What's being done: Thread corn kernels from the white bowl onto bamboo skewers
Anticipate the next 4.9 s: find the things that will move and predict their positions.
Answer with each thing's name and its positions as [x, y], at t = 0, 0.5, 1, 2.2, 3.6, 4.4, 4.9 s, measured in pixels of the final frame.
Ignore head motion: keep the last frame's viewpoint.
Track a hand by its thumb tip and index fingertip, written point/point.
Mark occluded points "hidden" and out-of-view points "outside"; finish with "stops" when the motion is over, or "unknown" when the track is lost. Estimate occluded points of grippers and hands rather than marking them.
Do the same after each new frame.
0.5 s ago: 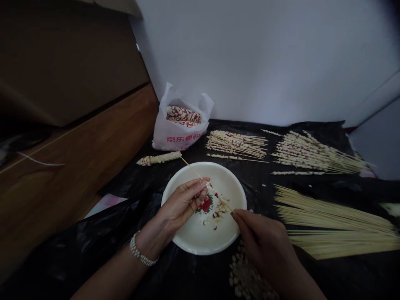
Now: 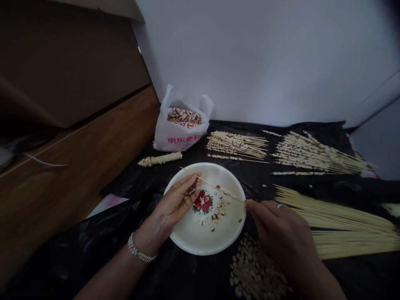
bamboo skewer: [231, 196] [226, 199] [235, 192] [228, 197] [228, 196] [228, 199] [225, 203]
handful of corn kernels: [190, 192] [206, 205] [197, 192] [194, 195] [196, 198] [199, 204] [208, 209]
left hand: [197, 179]/[198, 175] [217, 193]/[222, 190] [200, 198]/[211, 175] [202, 186]/[204, 179] [204, 189]/[206, 182] [209, 190]/[210, 187] [217, 202]/[219, 198]
right hand: [254, 212]/[246, 204] [232, 214]/[226, 197] [246, 209]/[239, 193] [241, 212]/[234, 197] [240, 212]/[233, 196] [237, 215]/[232, 199] [235, 217]/[228, 202]

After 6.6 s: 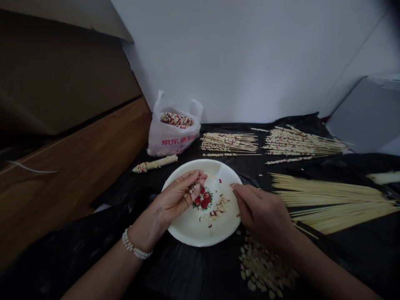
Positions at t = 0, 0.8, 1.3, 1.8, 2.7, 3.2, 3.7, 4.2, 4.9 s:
left hand: [199, 177]/[202, 172] [201, 179]/[203, 167] stops

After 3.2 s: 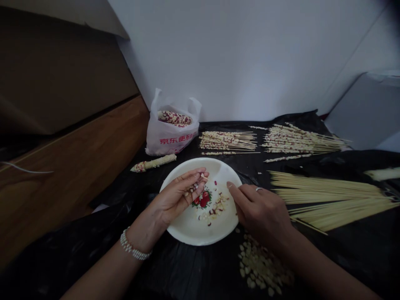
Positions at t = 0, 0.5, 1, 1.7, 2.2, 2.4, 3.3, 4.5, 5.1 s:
handful of corn kernels: [194, 187] [193, 188] [193, 189] [192, 188] [192, 190] [192, 190] [197, 196] [193, 190] [193, 189]
left hand: [201, 179]/[202, 171] [201, 179]/[201, 169] [200, 180]/[201, 171] [200, 180]/[200, 172] [200, 180]/[199, 172] [200, 181]/[201, 174] [208, 189]/[210, 179] [200, 179]/[203, 174] [199, 177]/[202, 172]

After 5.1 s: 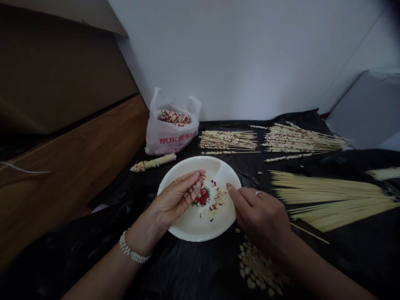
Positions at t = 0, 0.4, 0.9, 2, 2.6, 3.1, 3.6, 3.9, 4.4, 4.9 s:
handful of corn kernels: [193, 189] [192, 189] [192, 189] [191, 189] [192, 190] [193, 192] [197, 192] [200, 193] [197, 185] [193, 190]
left hand: [199, 176]/[201, 172] [197, 179]/[198, 171] [198, 179]/[198, 172] [199, 181]/[198, 171] [200, 178]/[201, 171] [203, 179]/[205, 175] [206, 181]/[209, 178] [210, 185]/[212, 182] [203, 191]/[205, 173] [201, 181]/[200, 170]

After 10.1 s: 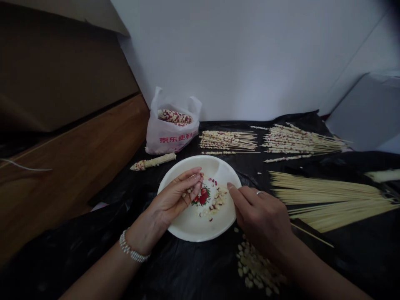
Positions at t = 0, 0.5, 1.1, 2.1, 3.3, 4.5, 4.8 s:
bamboo skewer: [226, 188] [225, 188] [225, 190] [225, 185] [224, 200] [223, 191] [222, 191]
handful of corn kernels: [189, 190] [190, 191] [191, 191] [187, 181] [189, 182] [190, 187] [191, 188]
left hand: [199, 180]/[198, 171] [198, 180]/[197, 172] [200, 182]/[199, 174] [197, 176]/[200, 160] [197, 175]/[199, 163] [193, 176]/[195, 170] [194, 177]/[196, 171]
right hand: [235, 198]/[228, 185] [235, 198]/[228, 185] [234, 200]/[227, 186] [234, 192]/[226, 183] [237, 207]/[228, 210] [238, 204]/[224, 182] [238, 204]/[224, 184]

